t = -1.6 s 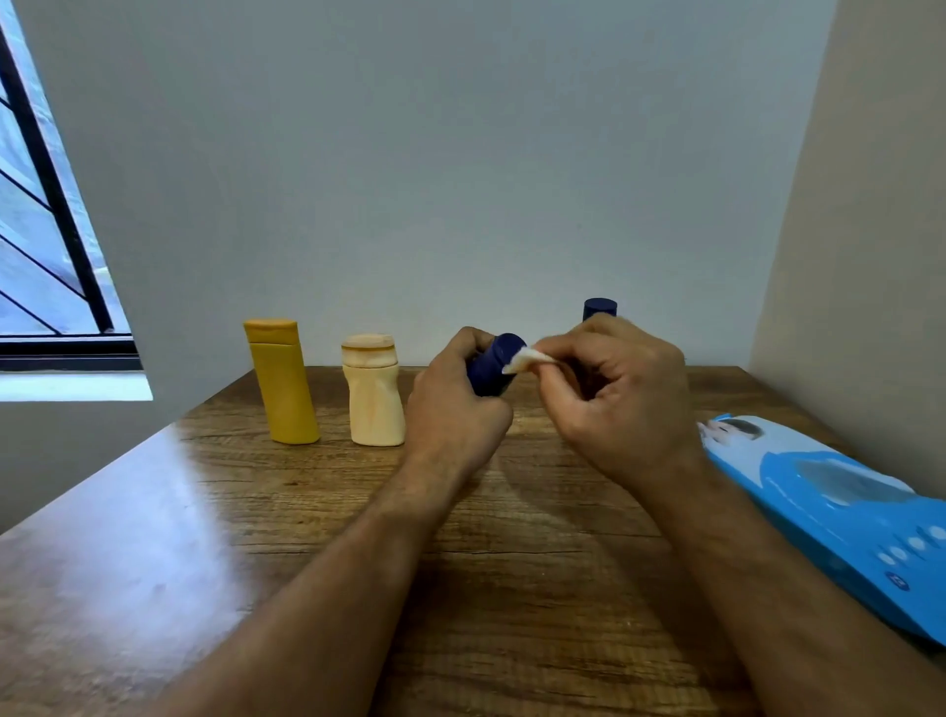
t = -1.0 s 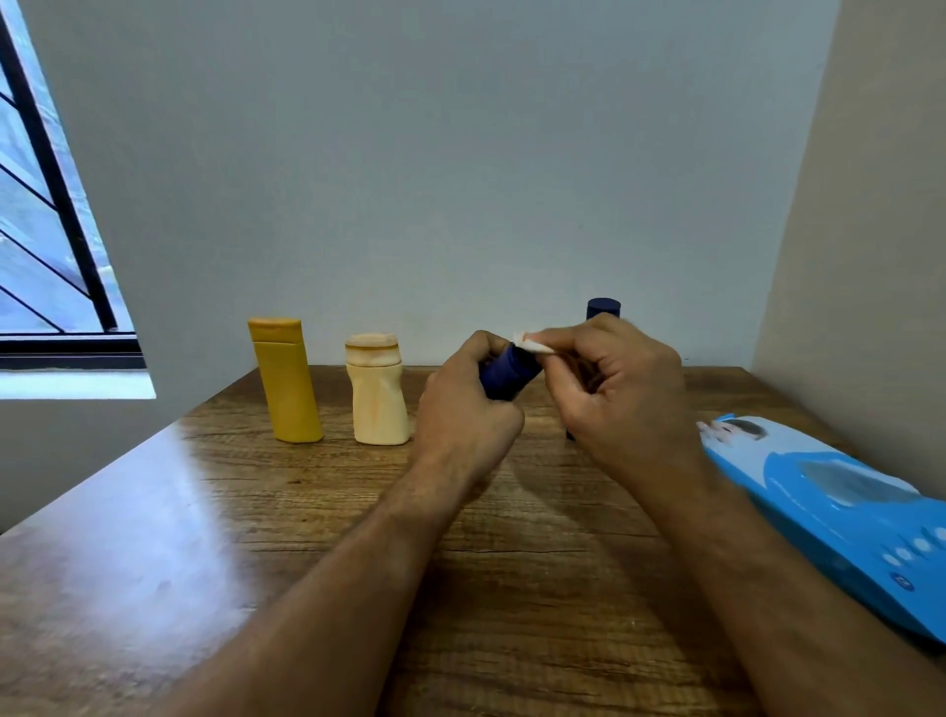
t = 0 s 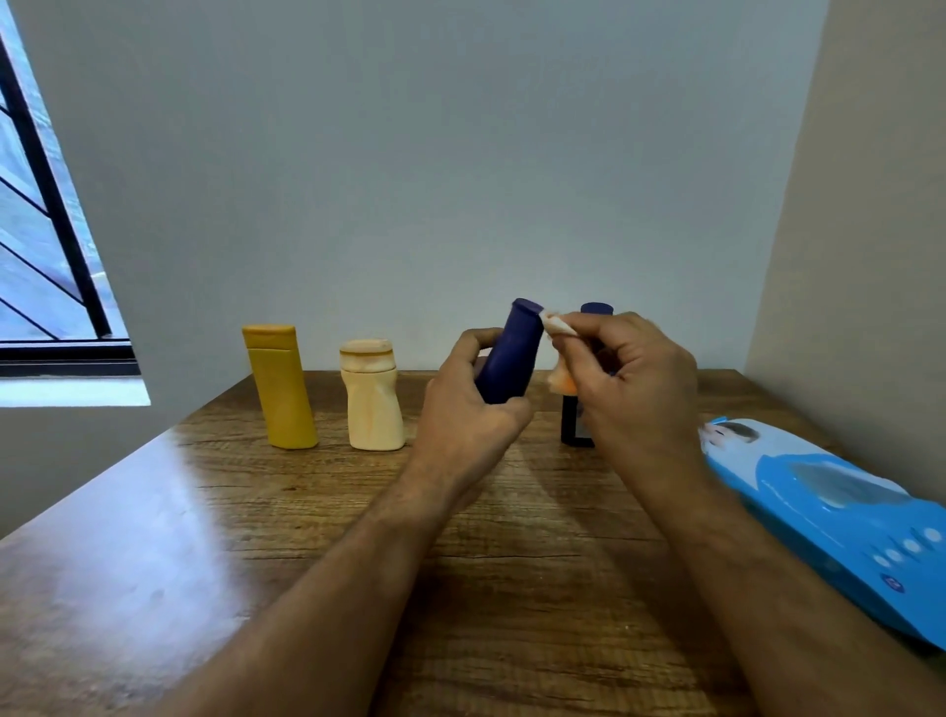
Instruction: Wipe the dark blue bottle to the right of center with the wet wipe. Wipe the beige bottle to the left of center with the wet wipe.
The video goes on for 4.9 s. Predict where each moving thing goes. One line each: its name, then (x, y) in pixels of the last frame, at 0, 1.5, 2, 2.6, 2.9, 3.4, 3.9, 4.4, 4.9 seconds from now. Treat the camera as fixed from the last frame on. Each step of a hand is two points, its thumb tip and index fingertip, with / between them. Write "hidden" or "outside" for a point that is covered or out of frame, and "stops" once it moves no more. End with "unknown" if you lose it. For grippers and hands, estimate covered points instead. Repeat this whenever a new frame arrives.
dark blue bottle: (503, 375) (508, 395) (502, 387) (498, 386) (493, 381) stops
folded white wet wipe: (556, 324) (543, 329) (529, 373) (528, 374) (525, 374) (522, 379) (493, 395) (421, 384) (451, 389)
left hand: (532, 403)/(510, 334) (535, 411)/(524, 357) (519, 393)/(510, 343) (507, 396)/(487, 343) (494, 415)/(476, 358) (499, 452)/(458, 389) (455, 385)/(432, 384) (420, 384)/(323, 358) (411, 372)/(354, 361)
right hand: (559, 330)/(552, 306) (558, 338)/(544, 319) (534, 373)/(521, 361) (534, 377)/(523, 361) (535, 377)/(521, 361) (532, 383)/(518, 368) (500, 396)/(485, 382) (432, 384)/(414, 372) (459, 394)/(446, 370)

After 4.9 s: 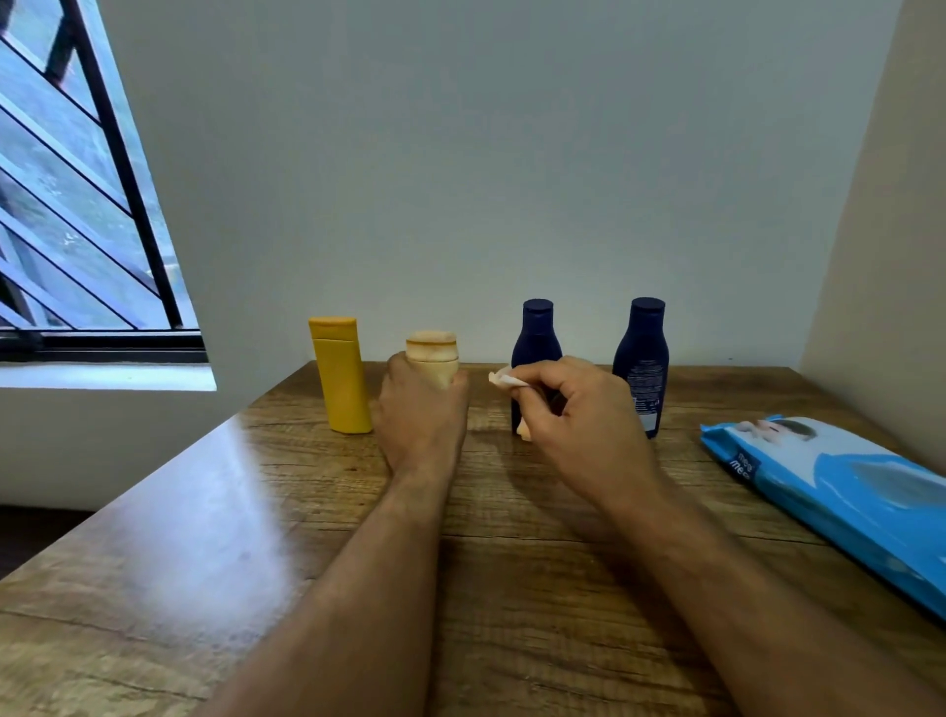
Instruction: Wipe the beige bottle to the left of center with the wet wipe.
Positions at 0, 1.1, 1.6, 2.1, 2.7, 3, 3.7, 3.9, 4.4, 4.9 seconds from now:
beige bottle: (435, 380) (513, 354) (504, 355) (526, 371) (541, 377) (550, 382) (529, 362) (525, 360) (551, 375) (539, 368)
folded white wet wipe: (506, 380) (550, 350) (532, 392) (532, 401) (518, 409) (539, 372) (553, 358) (549, 378) (538, 365) (557, 348)
left hand: (462, 363)/(409, 352) (522, 326)/(519, 311) (469, 313)/(511, 325) (496, 327)/(538, 340) (509, 336)/(561, 348) (524, 350)/(572, 358) (491, 333)/(539, 334) (483, 331)/(539, 332) (524, 347)/(560, 341) (510, 326)/(552, 337)
right hand: (514, 384)/(501, 362) (566, 356)/(555, 325) (537, 407)/(518, 375) (533, 411)/(521, 387) (525, 419)/(505, 393) (557, 379)/(539, 352) (570, 361)/(557, 340) (562, 382)/(543, 362) (558, 377)/(538, 352) (569, 358)/(554, 335)

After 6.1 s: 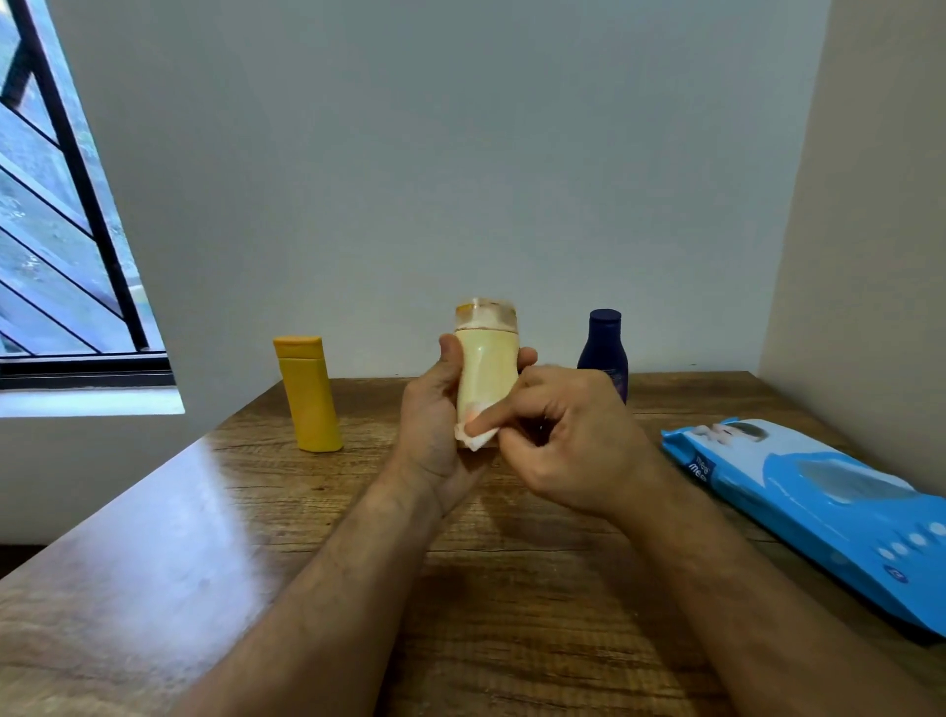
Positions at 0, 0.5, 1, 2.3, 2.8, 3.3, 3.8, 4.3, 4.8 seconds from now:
beige bottle: (486, 371) (472, 369) (500, 383) (513, 390) (495, 381) (483, 378) (438, 371) stops
folded white wet wipe: (475, 430) (476, 430) (497, 369) (525, 343) (519, 358) (489, 378) (481, 392) (495, 369) (510, 374)
left hand: (447, 334)/(520, 352) (427, 330)/(496, 342) (468, 338)/(527, 356) (483, 345)/(534, 351) (478, 331)/(494, 330) (466, 322)/(505, 341) (407, 317)/(462, 332) (402, 332)/(456, 350) (397, 336)/(460, 353)
right hand: (494, 427)/(465, 417) (487, 435)/(463, 419) (515, 375)/(493, 349) (549, 352)/(531, 335) (524, 366)/(510, 346) (507, 379)/(487, 357) (495, 399)/(473, 379) (490, 388)/(483, 356) (509, 394)/(501, 362)

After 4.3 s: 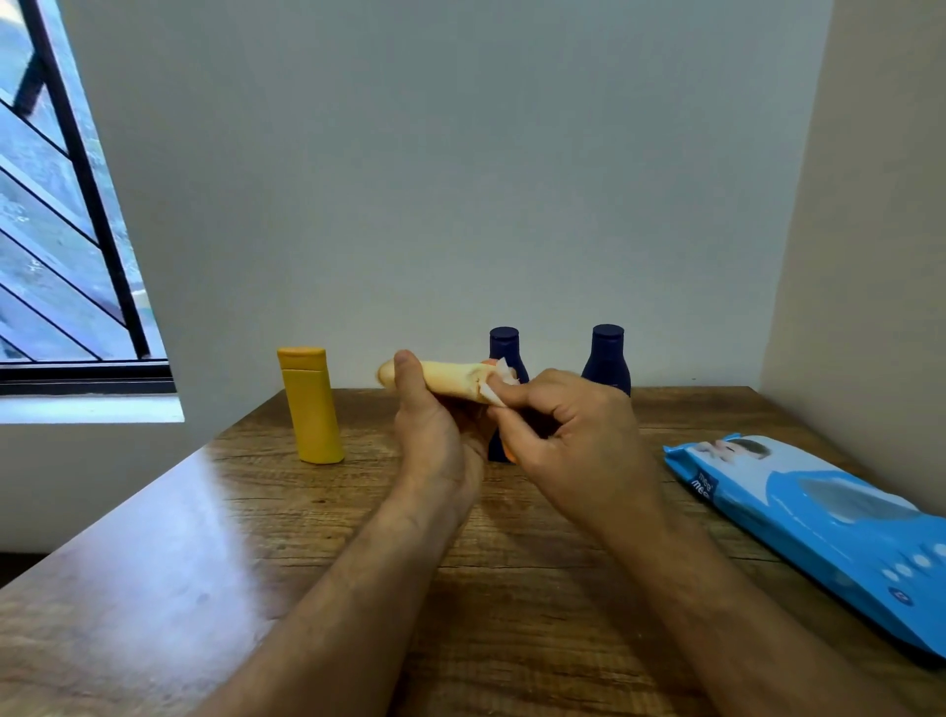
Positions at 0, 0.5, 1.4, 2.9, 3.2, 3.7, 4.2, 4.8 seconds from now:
beige bottle: (443, 378) (445, 380) (466, 377) (493, 405) (489, 404) (482, 405) (485, 399) (465, 392)
folded white wet wipe: (498, 384) (513, 389) (513, 372) (545, 365) (535, 365) (508, 383) (538, 369) (498, 401)
left hand: (406, 346)/(459, 364) (401, 350)/(463, 367) (419, 347)/(481, 345) (510, 430)/(503, 375) (501, 429)/(489, 368) (489, 428)/(479, 366) (502, 418)/(480, 363) (485, 407)/(457, 359)
right hand: (493, 404)/(487, 371) (512, 409)/(504, 378) (534, 388)/(516, 360) (561, 370)/(542, 349) (554, 370)/(534, 348) (535, 385)/(514, 369) (554, 373)/(532, 346) (517, 393)/(490, 379)

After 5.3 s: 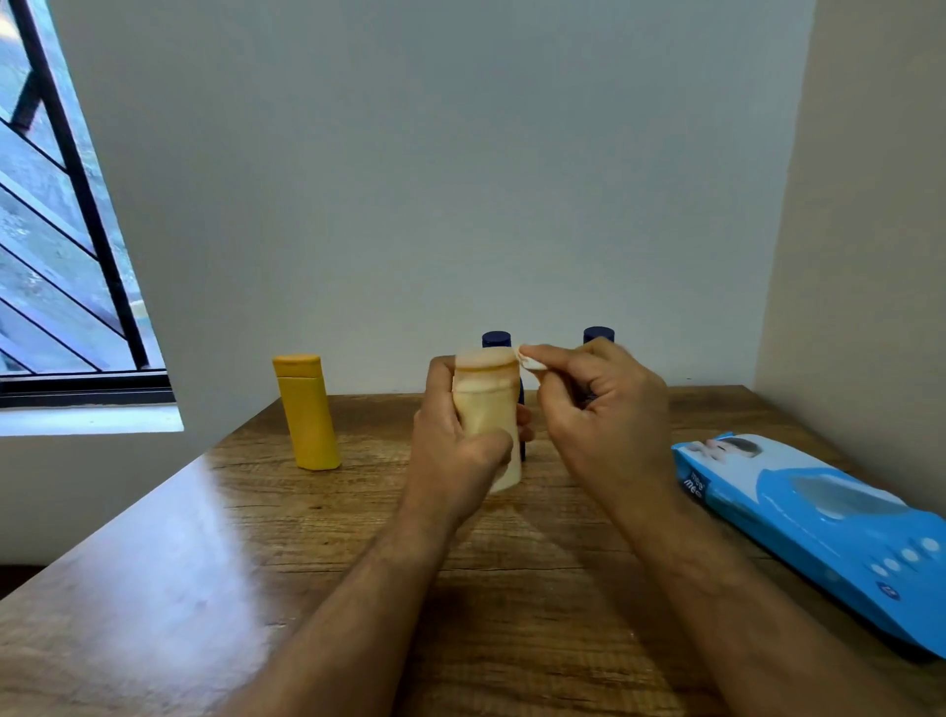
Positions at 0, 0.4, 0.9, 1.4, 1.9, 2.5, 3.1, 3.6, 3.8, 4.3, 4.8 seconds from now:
beige bottle: (488, 415) (492, 422) (509, 418) (486, 399) (499, 399) (430, 381) (442, 384) (495, 403) (472, 398) (499, 390) (513, 399)
folded white wet wipe: (529, 361) (500, 379) (496, 374) (521, 367) (514, 354) (493, 393) (502, 377) (512, 364) (479, 420) (511, 382) (537, 348)
left hand: (508, 434)/(495, 371) (500, 424)/(497, 368) (503, 403)/(510, 364) (463, 383)/(481, 342) (495, 356)/(519, 362) (381, 357)/(410, 347) (403, 360)/(434, 356) (471, 365)/(493, 349) (439, 360)/(457, 340) (471, 362)/(518, 367) (481, 370)/(521, 368)
right hand: (550, 367)/(526, 337) (507, 400)/(488, 360) (511, 395)/(491, 355) (536, 375)/(522, 339) (527, 375)/(514, 340) (514, 397)/(485, 374) (515, 387)/(508, 355) (523, 380)/(511, 351) (497, 421)/(470, 403) (522, 386)/(508, 367) (550, 365)/(541, 338)

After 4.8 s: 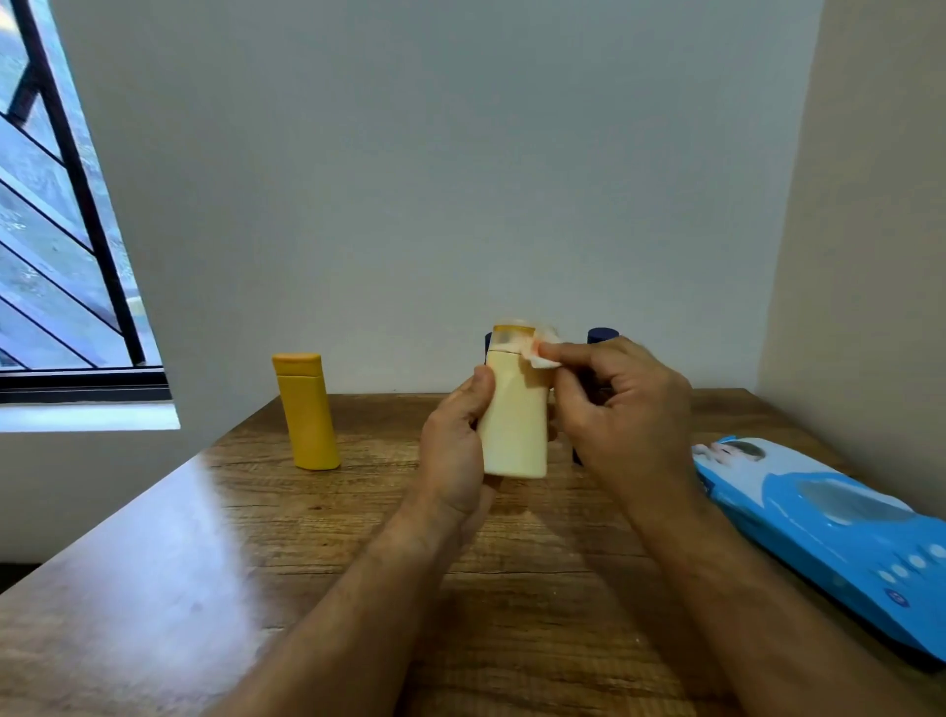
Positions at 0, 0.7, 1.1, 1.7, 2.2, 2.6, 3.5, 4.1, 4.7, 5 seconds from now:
beige bottle: (516, 401) (486, 389) (500, 395) (505, 406) (516, 403) (513, 407) (461, 386) (422, 410) stops
folded white wet wipe: (541, 349) (499, 435) (520, 376) (527, 377) (554, 350) (535, 391) (506, 397) (496, 413) stops
left hand: (484, 371)/(524, 369) (458, 353)/(493, 360) (465, 363)/(505, 371) (507, 362)/(552, 389) (508, 359)/(546, 380) (509, 360)/(538, 387) (488, 361)/(435, 337) (450, 408)/(391, 386) (453, 431)/(386, 405) (459, 440)/(384, 404)
right hand: (554, 367)/(545, 339) (507, 430)/(490, 424) (523, 383)/(519, 369) (527, 379)/(519, 372) (555, 353)/(553, 342) (534, 391)/(529, 387) (515, 404)/(505, 391) (512, 419)/(497, 404) stops

